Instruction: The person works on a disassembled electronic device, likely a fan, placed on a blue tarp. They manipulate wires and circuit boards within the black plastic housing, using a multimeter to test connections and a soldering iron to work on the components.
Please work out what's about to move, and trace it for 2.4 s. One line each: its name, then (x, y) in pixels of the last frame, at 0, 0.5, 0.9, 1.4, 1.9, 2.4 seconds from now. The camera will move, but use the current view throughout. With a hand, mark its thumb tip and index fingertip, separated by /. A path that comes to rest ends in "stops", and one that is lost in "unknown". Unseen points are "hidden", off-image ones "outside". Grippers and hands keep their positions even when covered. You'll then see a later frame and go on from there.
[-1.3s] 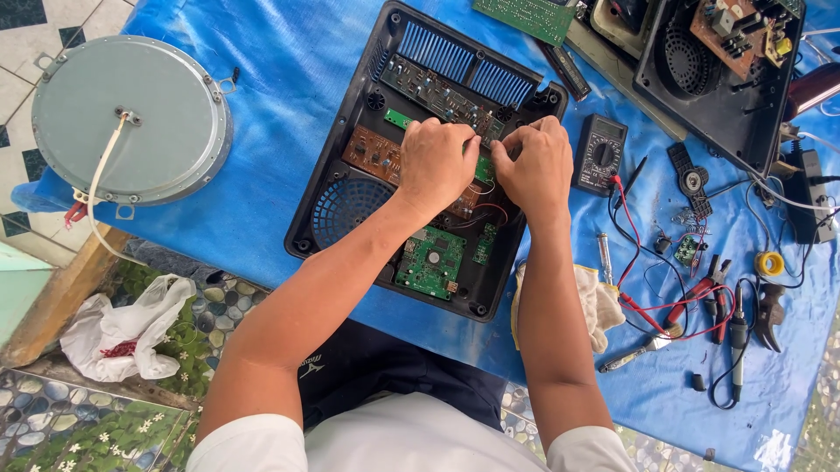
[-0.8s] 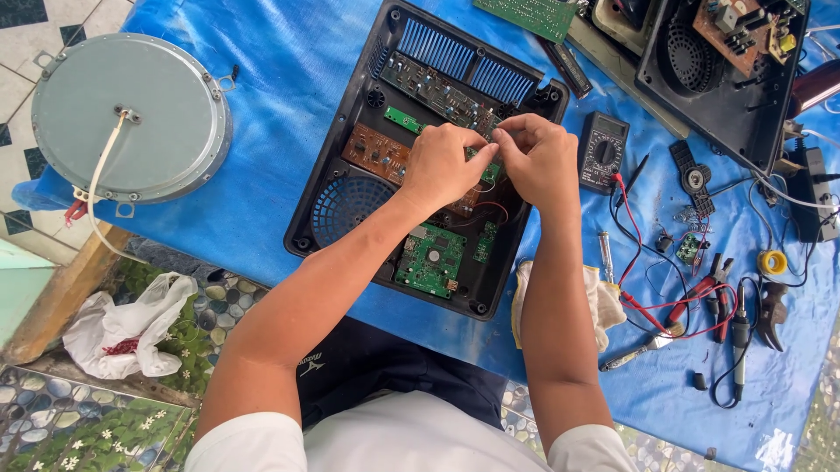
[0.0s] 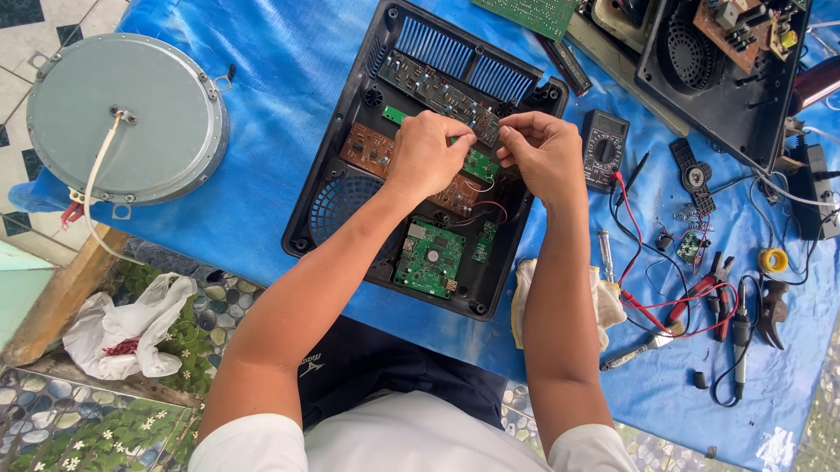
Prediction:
thin wire: (486, 140) (482, 139) (476, 142) (476, 140) (488, 152) (496, 165)
left hand: (470, 138)/(474, 134) (470, 138)/(476, 132) (469, 134)/(473, 129) (471, 130)/(476, 124) (421, 75)/(436, 85) (335, 116)/(323, 99)
right hand: (506, 130)/(500, 124) (501, 130)/(497, 126) (483, 141)/(483, 132) (481, 143)/(481, 135) (495, 152)/(490, 152) (502, 167)/(499, 167)

